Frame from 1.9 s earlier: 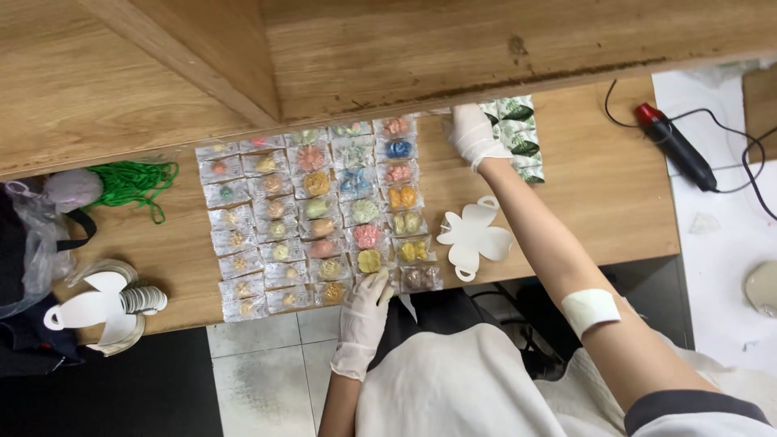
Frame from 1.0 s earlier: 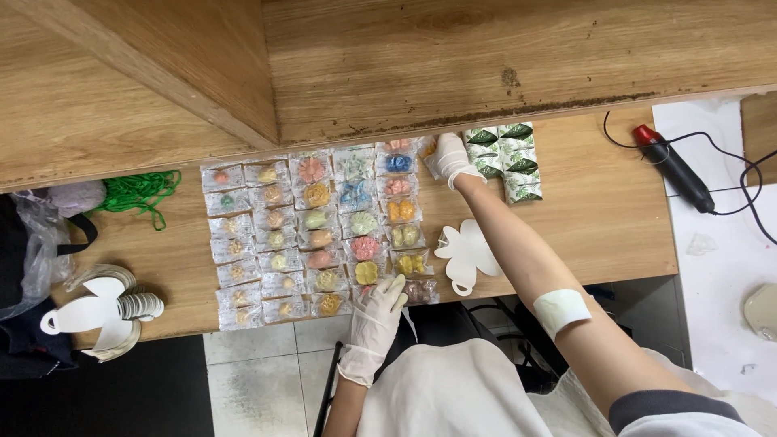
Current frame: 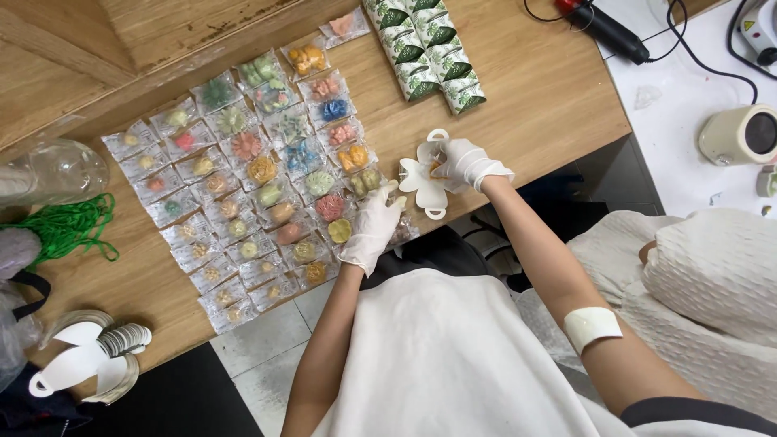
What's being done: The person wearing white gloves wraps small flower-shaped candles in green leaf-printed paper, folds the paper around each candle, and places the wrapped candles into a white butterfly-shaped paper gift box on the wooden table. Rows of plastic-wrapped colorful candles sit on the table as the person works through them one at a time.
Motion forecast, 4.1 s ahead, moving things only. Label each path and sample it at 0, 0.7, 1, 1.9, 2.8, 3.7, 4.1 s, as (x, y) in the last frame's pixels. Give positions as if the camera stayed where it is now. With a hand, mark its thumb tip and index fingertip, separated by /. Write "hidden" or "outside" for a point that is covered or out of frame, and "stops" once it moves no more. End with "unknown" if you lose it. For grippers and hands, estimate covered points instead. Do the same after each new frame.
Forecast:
leaf-printed folding paper box: (429, 176) (429, 176) (429, 176) (455, 157) (468, 152) (468, 155) (466, 171)
left hand: (402, 199)/(392, 183) (419, 220)/(410, 206) (434, 228)/(429, 233) (422, 174)/(412, 160) (438, 180)/(431, 144) (439, 174)/(445, 148) (434, 175)/(430, 175)
right hand: (435, 177)/(436, 154) (436, 168)/(444, 148) (445, 152)/(461, 119) (438, 169)/(465, 167) (444, 177)/(450, 147) (441, 173)/(446, 169) (445, 179)/(445, 173)

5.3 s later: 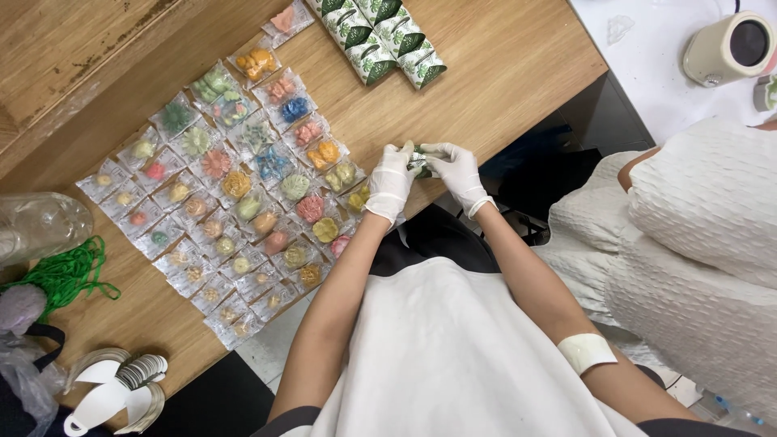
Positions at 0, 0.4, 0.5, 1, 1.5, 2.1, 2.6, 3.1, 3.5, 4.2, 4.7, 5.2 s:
leaf-printed folding paper box: (419, 161) (420, 164) (421, 163) (413, 180) (414, 167) (424, 161) (422, 161) (416, 161) (433, 134) (449, 112) (439, 108) (439, 108)
leaf-printed folding paper box: (104, 402) (104, 402) (104, 402) (104, 402) (104, 402) (104, 402) (104, 402) (104, 402) (104, 402) (104, 402) (104, 402) (126, 408)
left hand: (419, 170)/(412, 140) (412, 160)/(415, 156) (414, 160)/(414, 156) (406, 172)/(410, 154) (376, 175)/(369, 164) (413, 170)/(406, 146) (418, 165)/(411, 151) (415, 171)/(400, 148) (383, 201)/(377, 184) (370, 221)/(363, 208) (263, 287)/(244, 279) (169, 368)/(127, 390)
right hand: (425, 158)/(422, 148) (427, 158)/(424, 146) (426, 158)/(426, 145) (434, 167)/(415, 147) (429, 168)/(428, 161) (430, 163)/(432, 154) (434, 161)/(436, 153) (426, 168)/(428, 148) (446, 140)/(447, 131) (462, 105)/(459, 100) (455, 119)/(456, 102) (388, 149)/(381, 132)

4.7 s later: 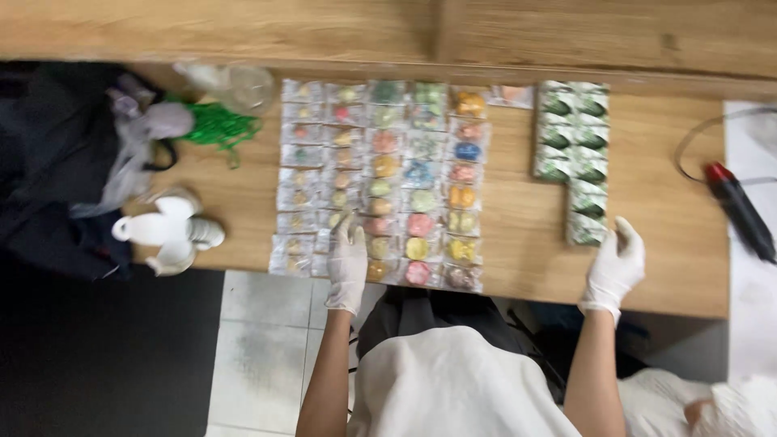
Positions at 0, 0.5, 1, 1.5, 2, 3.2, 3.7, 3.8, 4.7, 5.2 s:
leaf-printed folding paper box: (163, 228) (174, 229) (164, 220) (475, 197) (524, 219) (517, 234) stops
pink candle in plastic wrapper: (512, 95) (512, 95) (512, 95) (512, 95) (512, 95) hidden (537, 230) (527, 238) stops
left hand: (362, 230)/(353, 213) (225, 227)/(182, 217) (162, 225)/(158, 221) (476, 238)/(485, 232) (522, 252)/(535, 229) (418, 231)/(412, 220) (503, 248)/(504, 234) (513, 252)/(517, 236) (508, 239)/(514, 217) (519, 242)/(514, 230)
right hand: (608, 232)/(619, 221) (555, 212)/(561, 197) (597, 250)/(614, 239) (639, 256)/(653, 245) (617, 220)/(627, 207) (531, 44)/(514, 41) (543, 231)/(545, 223) (530, 238)/(541, 228) (529, 234)/(552, 227) (523, 271)/(530, 274)

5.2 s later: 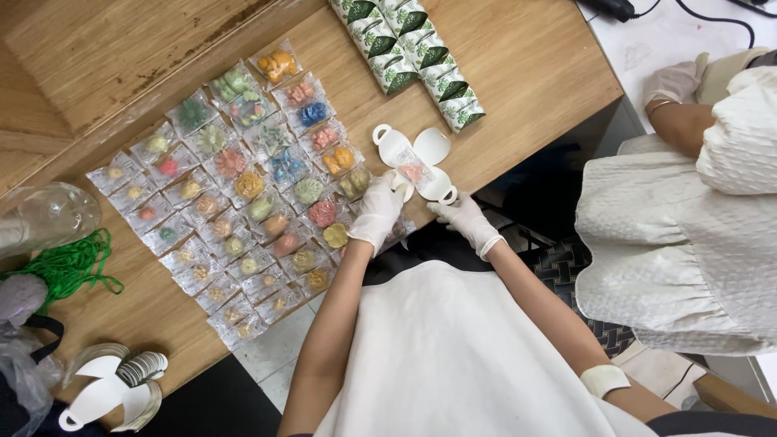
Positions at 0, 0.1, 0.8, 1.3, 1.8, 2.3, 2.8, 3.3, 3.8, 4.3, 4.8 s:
pink candle in plastic wrapper: (412, 171) (414, 178) (423, 171) (429, 168) hidden hidden hidden hidden hidden hidden hidden
left hand: (406, 186)/(398, 176) (419, 199)/(411, 192) (392, 174)/(381, 170) (418, 171)/(405, 154) (426, 186)/(420, 146) (427, 179)/(429, 137) (417, 177)/(428, 146) (411, 171)/(415, 163) (404, 181)/(399, 153) (414, 174)/(418, 149) (417, 165)/(421, 159)
right hand: (429, 205)/(440, 200) (439, 192)/(449, 186) (422, 177)/(452, 168) (425, 174)/(458, 157) (428, 176)/(437, 152) (437, 171)/(437, 163) (424, 175)/(430, 172) (428, 175)/(428, 168) (424, 173)/(424, 165) (425, 171)/(427, 164) (431, 163)/(433, 155)

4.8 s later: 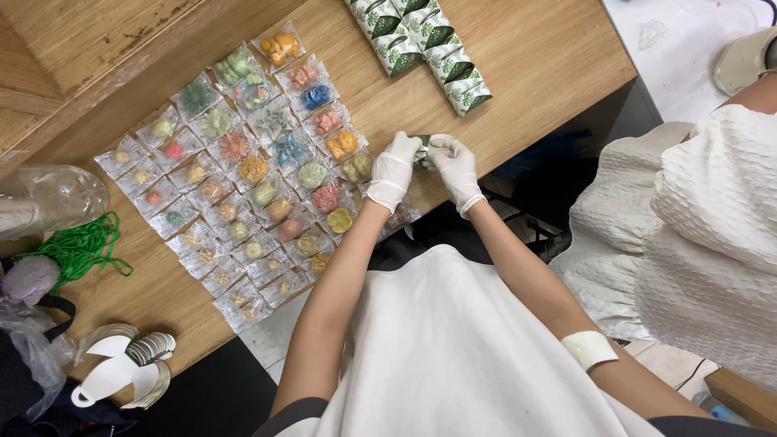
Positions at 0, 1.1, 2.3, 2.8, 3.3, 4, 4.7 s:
leaf-printed folding paper box: (422, 151) (416, 146) (441, 150) (442, 153) (465, 146) (485, 121) (472, 138)
left hand: (413, 152)/(418, 146) (378, 163)/(375, 151) (437, 157)/(433, 140) (430, 164)/(417, 134) (404, 185)/(388, 162) (398, 193)/(381, 173) (372, 200)/(353, 187)
right hand: (429, 150)/(432, 141) (432, 148)/(433, 140) (453, 150)/(457, 142) (436, 173)/(446, 145) (451, 160)/(485, 127) (473, 138)/(510, 101) (442, 151)/(453, 159)

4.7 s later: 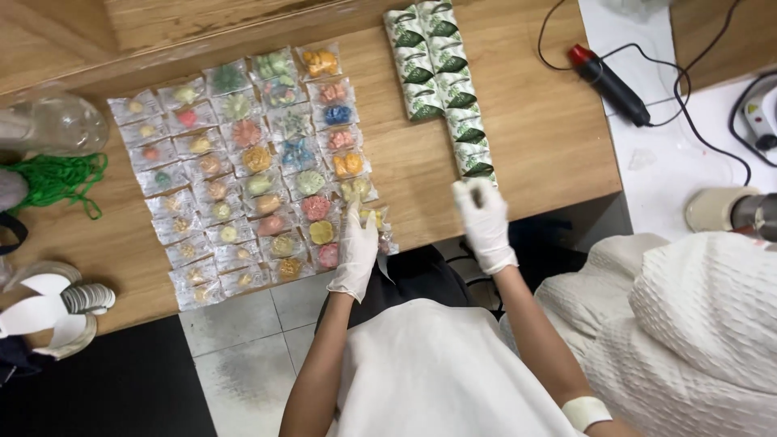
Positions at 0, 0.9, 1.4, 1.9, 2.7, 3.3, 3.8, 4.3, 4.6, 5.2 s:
leaf-printed folding paper box: (39, 313) (39, 313) (41, 329) (32, 327) (87, 303) (224, 245) (245, 220) (394, 180) (405, 190) (405, 187)
yellow candle in plastic wrapper: (374, 218) (374, 218) (374, 218) (374, 218) (369, 215) (366, 210) (367, 214) (442, 205) (429, 197) (409, 187)
left hand: (373, 214)/(358, 197) (111, 274)/(106, 267) (85, 307)/(80, 306) (39, 331)/(43, 335) (111, 320)/(105, 322) (223, 286)/(225, 276) (235, 265)/(240, 257) (380, 221)/(384, 210) (392, 221)/(396, 215) (392, 217)/(394, 214)
right hand: (455, 185)/(463, 196) (147, 364)/(152, 355) (171, 348)/(178, 340) (328, 262)/(330, 260) (365, 227)/(394, 200) (365, 226)/(385, 199) (367, 229)/(380, 204) (429, 222)/(441, 211) (429, 199)/(427, 198) (405, 185)/(408, 190)

